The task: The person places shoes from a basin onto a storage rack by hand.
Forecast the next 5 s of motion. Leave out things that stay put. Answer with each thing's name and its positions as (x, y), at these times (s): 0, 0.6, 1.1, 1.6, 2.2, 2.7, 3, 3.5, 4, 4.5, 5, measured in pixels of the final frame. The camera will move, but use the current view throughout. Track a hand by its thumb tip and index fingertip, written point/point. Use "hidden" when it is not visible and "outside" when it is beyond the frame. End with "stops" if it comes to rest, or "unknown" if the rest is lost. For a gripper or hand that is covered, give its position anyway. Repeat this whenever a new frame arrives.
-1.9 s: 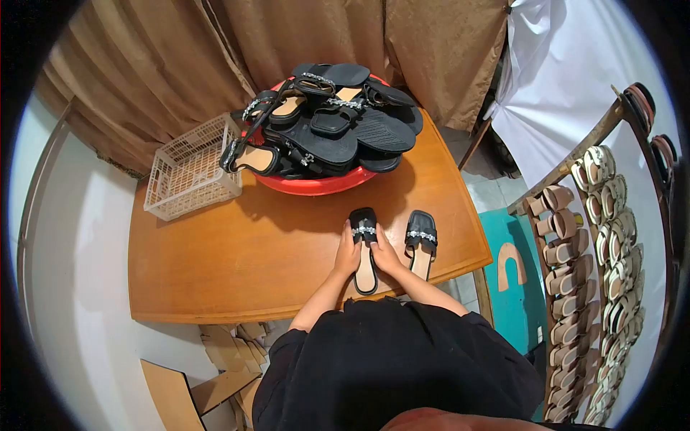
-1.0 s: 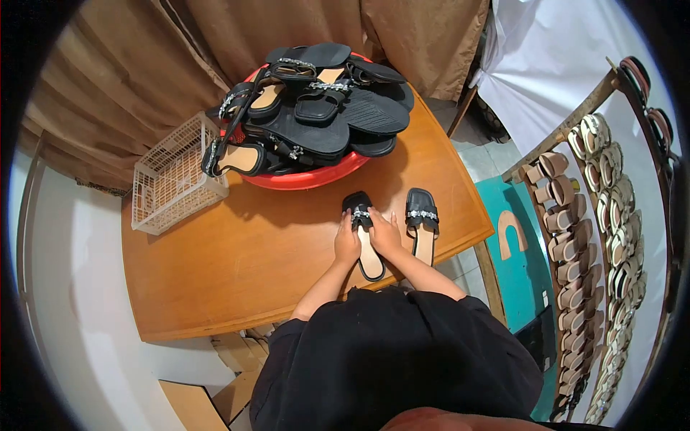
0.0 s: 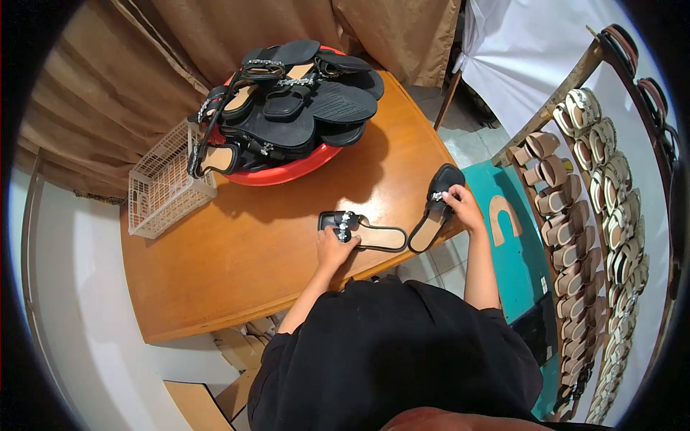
black rhinestone slide sandal: (362, 233) (357, 232) (354, 232) (356, 230) (351, 243) (399, 298) (454, 361) (483, 427) outside outside (562, 414)
black rhinestone slide sandal: (436, 208) (408, 220) (378, 228) (378, 227) (371, 238) (425, 297) (477, 356) (498, 428) outside outside (573, 409)
left hand: (358, 238)/(334, 230) (358, 242)/(334, 238) (350, 248)/(336, 231) (320, 216)/(321, 217) (331, 257)/(324, 243) (378, 307)/(377, 290) (436, 371)/(439, 362) (474, 428)/(473, 421) outside (556, 412)/(550, 408) (558, 407)/(553, 405)
right hand: (441, 196)/(447, 200) (431, 207)/(429, 215) (382, 220)/(384, 225) (405, 226)/(411, 219) (398, 233)/(411, 226) (434, 315)/(456, 311) (445, 380)/(444, 372) outside outside outside (558, 422)/(562, 416)

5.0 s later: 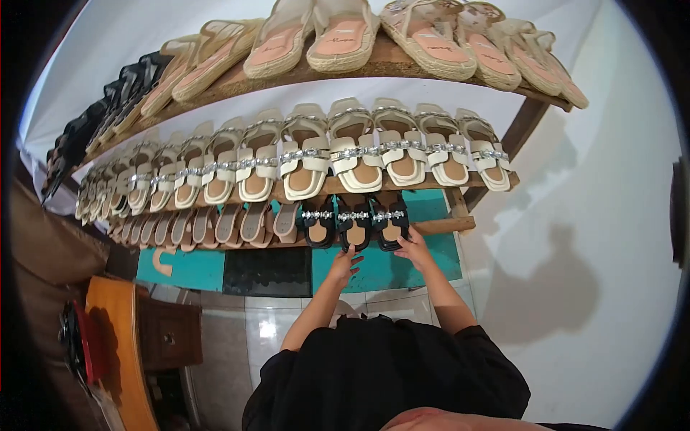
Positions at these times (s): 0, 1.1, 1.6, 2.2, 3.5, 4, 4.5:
left hand: (352, 242)/(355, 247) (282, 330)/(268, 322) outside outside (106, 411)/(106, 411) (107, 413)/(106, 413) (99, 416)/(99, 408)
right hand: (397, 236)/(399, 223) (348, 253)/(353, 233) (231, 375)/(222, 365) (156, 380)/(153, 378) (61, 348)/(56, 343) unknown

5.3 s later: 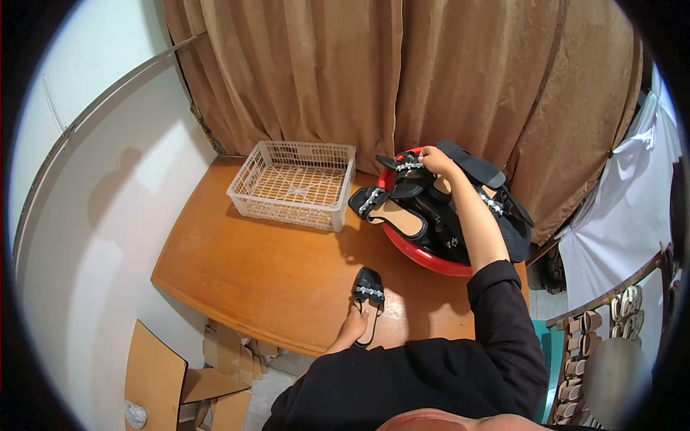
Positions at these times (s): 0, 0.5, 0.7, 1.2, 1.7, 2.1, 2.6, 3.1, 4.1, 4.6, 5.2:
black rhinestone slide sandal: (367, 306) (377, 310) (391, 309) (391, 309) (391, 309) (391, 309) (391, 309) (391, 309) (391, 309) (367, 308) (365, 308)
black rhinestone slide sandal: (410, 173) (427, 142) (437, 149) (509, 265) (509, 313) (502, 299) (405, 313) (381, 335) (341, 321) (328, 302) (329, 296)
black rhinestone slide sandal: (389, 213) (389, 213) (389, 213) (353, 251) (436, 146) (442, 186) stops
left hand: (366, 308)/(358, 308) (375, 314)/(365, 317) (372, 313)/(357, 317) (359, 278)/(342, 268) (425, 193)/(428, 170) (475, 244)/(472, 224) (382, 291)/(399, 286) (393, 363)/(357, 317) (336, 314)/(333, 297) (323, 290)/(325, 277) (366, 306)/(362, 282)
right hand: (417, 158)/(420, 158) (450, 125)/(449, 127) (461, 136)/(457, 137) (536, 260)/(535, 255) (539, 310)/(540, 305) (528, 312)/(527, 308) (422, 334)/(421, 325) (391, 335)/(392, 308) (344, 334)/(354, 297) (371, 310)/(386, 284) (381, 305)/(387, 288)

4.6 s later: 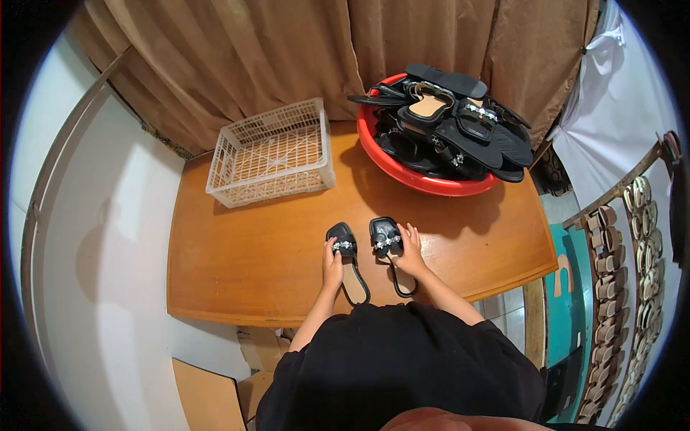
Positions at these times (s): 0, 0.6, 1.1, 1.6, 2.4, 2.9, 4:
black rhinestone slide sandal: (392, 255) (391, 256) (389, 255) (391, 258) (417, 266) (427, 257) (372, 281)
black rhinestone slide sandal: (347, 263) (347, 257) (347, 257) (347, 257) (352, 285) (369, 287) (354, 286)
left hand: (338, 252)/(335, 238) (388, 254)/(375, 230) (385, 257)/(379, 237) (384, 262)/(377, 241) (342, 273)/(327, 272) (348, 290)/(331, 280) (346, 298)/(335, 270)
right hand: (394, 257)/(400, 225) (403, 248)/(402, 228) (399, 253)/(395, 236) (403, 258)/(413, 234) (425, 255)/(432, 242) (450, 249)/(460, 252) (377, 278)/(391, 268)

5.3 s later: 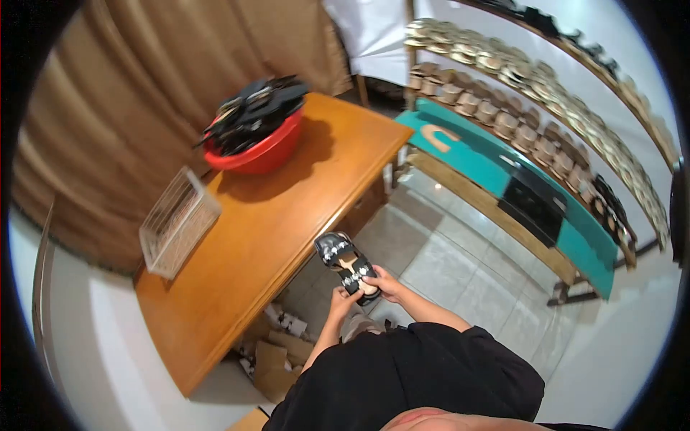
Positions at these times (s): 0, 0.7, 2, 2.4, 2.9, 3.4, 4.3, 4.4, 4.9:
black rhinestone slide sandal: (343, 259) (521, 257) (630, 234) (626, 233) (637, 229) (637, 229) hidden hidden hidden
black rhinestone slide sandal: (355, 275) (523, 278) (630, 244) (626, 244) (627, 244) (627, 244) hidden hidden hidden
left hand: (361, 289)/(349, 287) (525, 265)/(525, 267) (620, 246)/(625, 235) (618, 240)/(623, 235) (582, 229)/(585, 219) (516, 269)/(511, 261) (366, 175)/(359, 173) (348, 178)/(343, 178) (219, 122)/(218, 129)
right hand: (363, 278)/(364, 268) (526, 298)/(530, 282) (633, 250)/(630, 250) (628, 249)/(624, 254) (636, 228)/(633, 218) (575, 195)/(568, 174) (384, 110)/(370, 101) (364, 104)/(351, 96) (265, 86)/(259, 77)

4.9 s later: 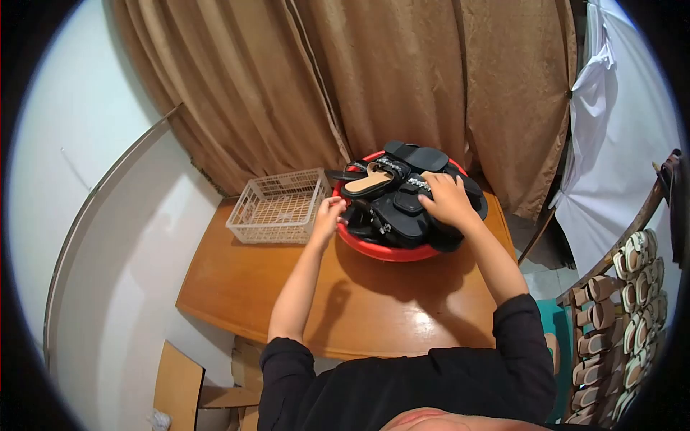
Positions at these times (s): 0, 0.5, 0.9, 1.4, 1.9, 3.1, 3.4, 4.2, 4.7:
black rhinestone slide sandal: (373, 180) (364, 176) (329, 223) (335, 304) (388, 317) (422, 342) (422, 342) (426, 321) (455, 329)
black rhinestone slide sandal: (469, 184) (469, 184) (469, 184) (469, 184) (458, 176) (482, 280) (409, 320) (387, 327) (396, 322)
left hand: (343, 200)/(341, 200) (340, 180)/(345, 187) (332, 267)/(329, 259) (344, 333)/(342, 330) (387, 338)/(385, 336) (405, 329)/(399, 330) (395, 335)/(398, 327) (388, 335)/(376, 333) (391, 328)/(375, 317)
right hand: (423, 199)/(428, 177) (418, 168)/(423, 173) (412, 177)/(415, 166) (369, 190)/(372, 182) (435, 168)/(442, 155) (528, 244)/(528, 243) (429, 283)/(429, 283) (436, 324)/(446, 303) (459, 334)/(468, 313)

